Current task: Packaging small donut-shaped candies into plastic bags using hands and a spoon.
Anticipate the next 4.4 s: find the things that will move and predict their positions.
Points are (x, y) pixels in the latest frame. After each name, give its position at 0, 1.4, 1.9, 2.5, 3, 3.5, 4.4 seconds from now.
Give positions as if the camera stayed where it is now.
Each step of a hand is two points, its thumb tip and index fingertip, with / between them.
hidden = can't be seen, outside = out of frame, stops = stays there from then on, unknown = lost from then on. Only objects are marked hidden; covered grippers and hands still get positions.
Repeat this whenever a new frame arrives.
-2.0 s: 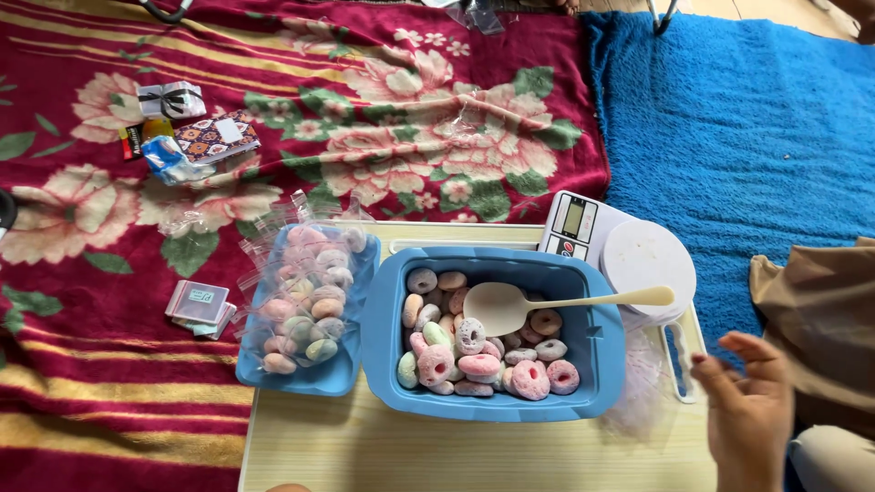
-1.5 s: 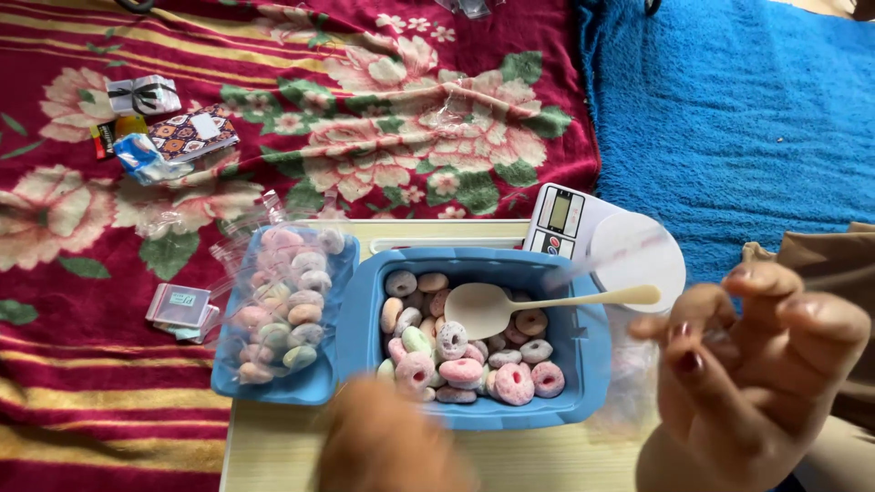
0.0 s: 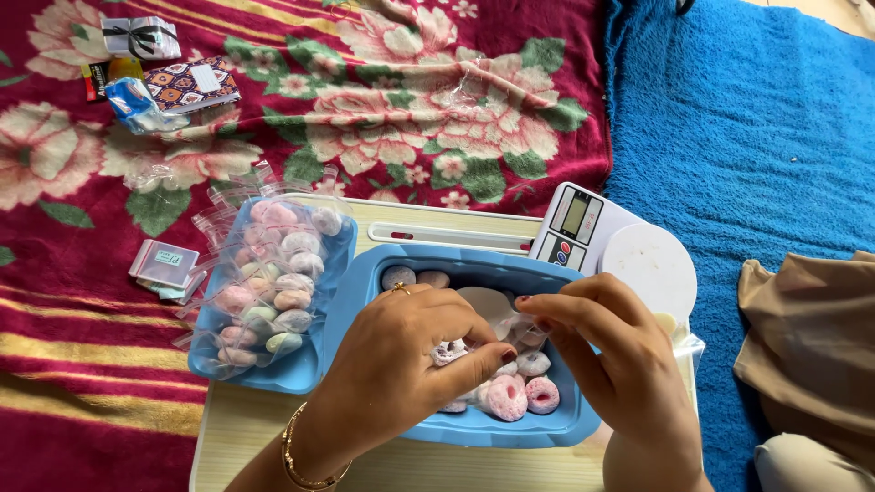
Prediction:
cream plastic spoon: (489, 306) (489, 306) (489, 306) (541, 313) (506, 328) (522, 360) (716, 280)
small clear zip bag: (513, 328) (500, 310) (493, 301) (419, 270) (420, 269) (437, 267) (447, 265)
left hand: (512, 353)/(484, 357) (491, 326)/(465, 326) (479, 319)/(458, 316) (392, 297)/(379, 306) (398, 291)/(383, 306) (420, 284)/(402, 302) (424, 291)/(403, 307)
right hand: (549, 319)/(531, 298) (535, 329)/(532, 311) (555, 335)/(555, 302) (632, 329)/(629, 292) (579, 378)/(584, 324) (643, 481)/(621, 434) (761, 424)/(722, 390)

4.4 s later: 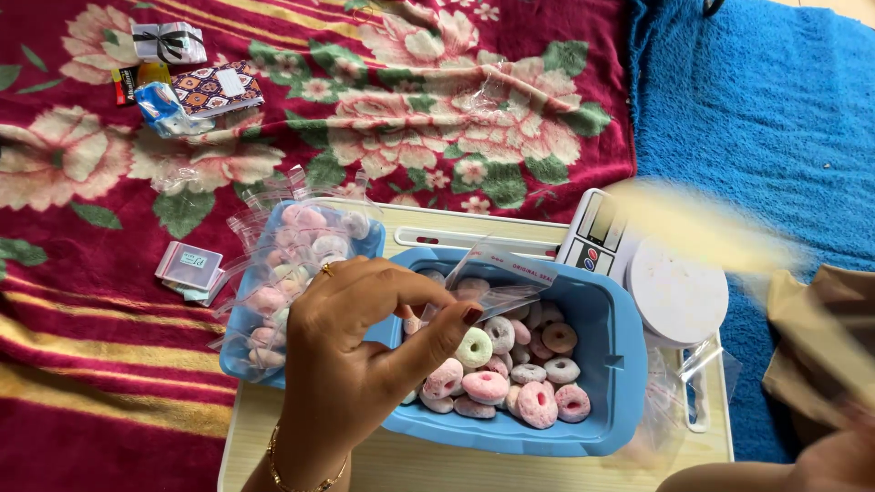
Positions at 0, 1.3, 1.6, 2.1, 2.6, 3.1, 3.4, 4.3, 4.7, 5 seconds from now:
cream plastic spoon: (772, 298) (578, 381) (651, 336) (661, 323) (598, 317) (561, 287) (591, 290) (663, 335) (623, 297) (651, 300)
left hand: (472, 307)/(449, 322) (478, 300)/(456, 316) (482, 299)/(457, 314) (477, 293)/(452, 312) (482, 294)/(458, 309) (463, 285)/(446, 297) (460, 288)/(444, 295) (470, 288)/(450, 297) (467, 289)/(449, 297) (466, 295)/(452, 302)
right hand: (816, 451)/(770, 411) (647, 397)/(624, 393) (758, 363)/(723, 332) (755, 332)/(732, 332) (632, 364)/(626, 344) (607, 247)/(586, 263) (659, 235)/(633, 260) (724, 352)/(689, 339) (681, 255)/(653, 277) (756, 240)/(720, 265)

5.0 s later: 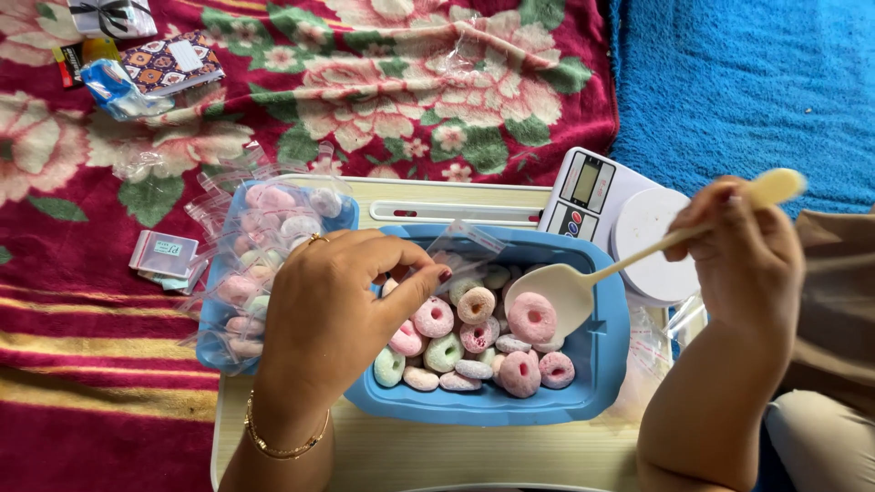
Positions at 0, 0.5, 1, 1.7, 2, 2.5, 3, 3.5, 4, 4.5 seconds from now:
cream plastic spoon: (629, 261) (666, 266) (657, 264) (671, 263) (667, 272) (656, 276) (661, 258) (695, 252) (689, 264) (662, 272)
small clear zip bag: (459, 253) (494, 284) (494, 279) (496, 276) (496, 282) (483, 283) (481, 273) (473, 257) (472, 259) (469, 273)
pink donut-shaped candy: (532, 317) (540, 260) (529, 247) (556, 254) (544, 249) (528, 254) (513, 257) (500, 253) (496, 262) (482, 276)
left hand: (437, 270)/(423, 277) (490, 310)/(465, 307) (490, 300)/(487, 283) (490, 300)/(478, 290) (495, 303)/(498, 264) (485, 289)/(514, 253) (490, 302)/(511, 232) (475, 297)/(507, 226) (478, 300)/(506, 229) (491, 301)/(508, 241)
right hand: (733, 192)/(698, 221) (869, 267)/(825, 276) (873, 289)/(810, 295) (872, 286)/(828, 289) (874, 330)/(823, 325) (874, 356)/(807, 333) (869, 368)/(818, 331) outside/(802, 296) outside/(837, 312) outside/(828, 326)

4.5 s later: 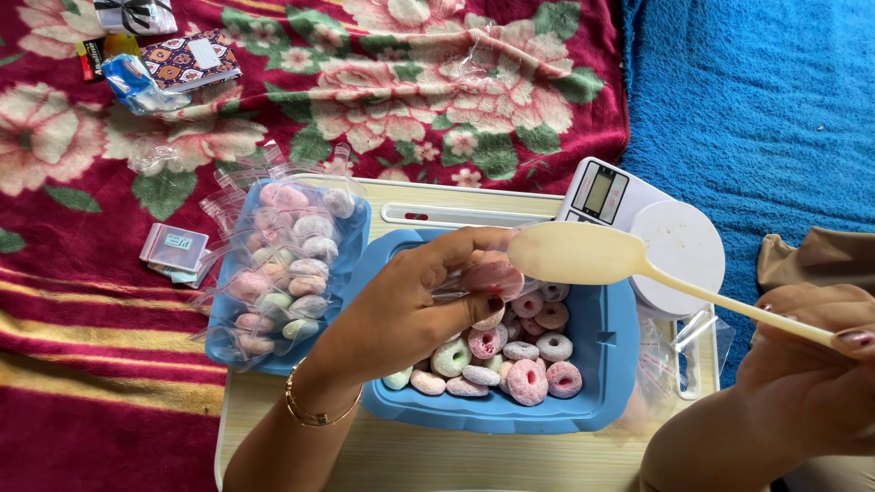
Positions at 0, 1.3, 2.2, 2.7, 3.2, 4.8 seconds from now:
cream plastic spoon: (673, 283) (675, 280) (655, 283) (587, 276) (594, 275) (594, 275)
small clear zip bag: (481, 277) (486, 281) (380, 199) (275, 201) (374, 241) (258, 360)
pink donut-shaped candy: (492, 280) (496, 288) (387, 231) (310, 236) (376, 264) (266, 359)
left hand: (502, 306)/(522, 247) (499, 314)/(525, 238) (393, 241)/(404, 199) (291, 249)/(293, 181) (369, 292)/(355, 153) outside
right hand: outside/(841, 344) outside/(842, 324) (775, 237)/(732, 249) (679, 202)/(682, 190) (445, 307)/(468, 95) (295, 348)/(289, 348)

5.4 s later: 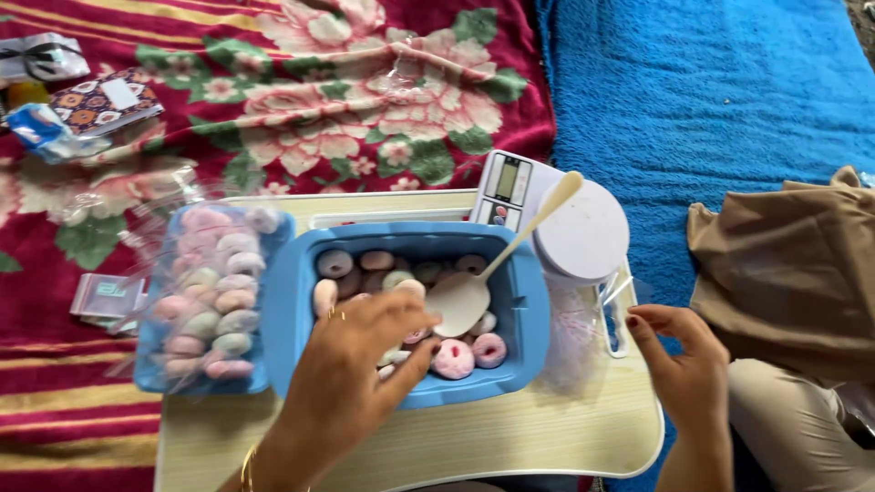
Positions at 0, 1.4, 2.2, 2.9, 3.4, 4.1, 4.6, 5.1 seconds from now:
small clear zip bag: (618, 298) (702, 284) (438, 366) (448, 303) (446, 302) (456, 303) (444, 309) (447, 312)
left hand: (435, 347)/(438, 319) (455, 441)/(449, 395) (416, 372)/(424, 361) (412, 326)/(419, 327) (408, 321)/(406, 328) (418, 323)/(401, 328) (412, 337)/(413, 275) (413, 330)/(410, 340)
right hand: (635, 320)/(634, 314) (752, 302)/(814, 258) (517, 359)/(509, 313) (490, 299)/(487, 275) (489, 295)/(485, 276) (460, 338)/(474, 280) (475, 343)/(474, 347) (532, 333)/(508, 332)

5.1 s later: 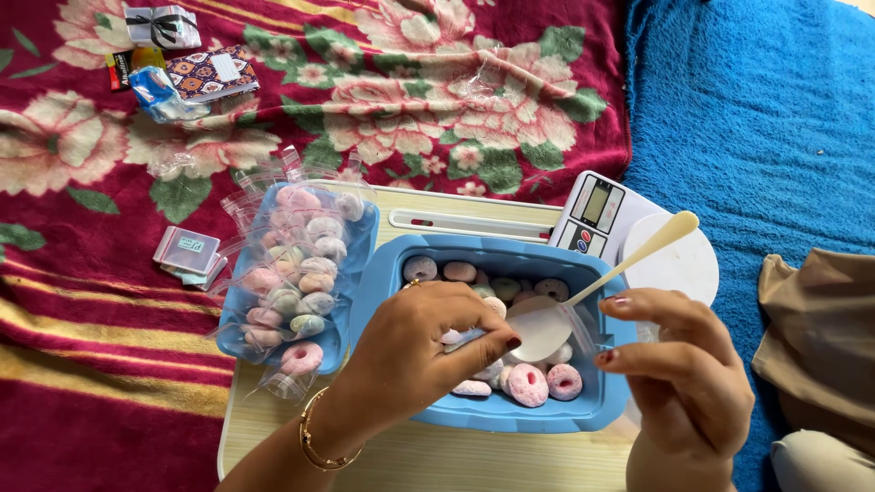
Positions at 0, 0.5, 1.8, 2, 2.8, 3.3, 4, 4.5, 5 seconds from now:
cream plastic spoon: (596, 284) (596, 284) (603, 342) (577, 339) (603, 279) (605, 281) (619, 272) (605, 296) (564, 304)
small clear zip bag: (547, 328) (525, 306) (502, 287) (496, 288) (497, 283) (501, 281) (509, 276) (509, 271) (519, 281)
left hand: (515, 338)/(502, 347) (509, 333)/(494, 327) (473, 314)/(458, 314) (466, 314)/(456, 317) (466, 308)/(452, 312) (472, 306)/(456, 306) (473, 302)/(460, 303) (472, 299)/(458, 303) (482, 309)/(466, 308)
right hand: (640, 369)/(608, 362) (580, 333)/(576, 313) (691, 418)/(648, 384) (585, 358)/(568, 349) (661, 227)/(640, 238) (669, 227)/(648, 246) (691, 234)/(673, 245) (649, 293)/(638, 295) (593, 314)/(591, 307)

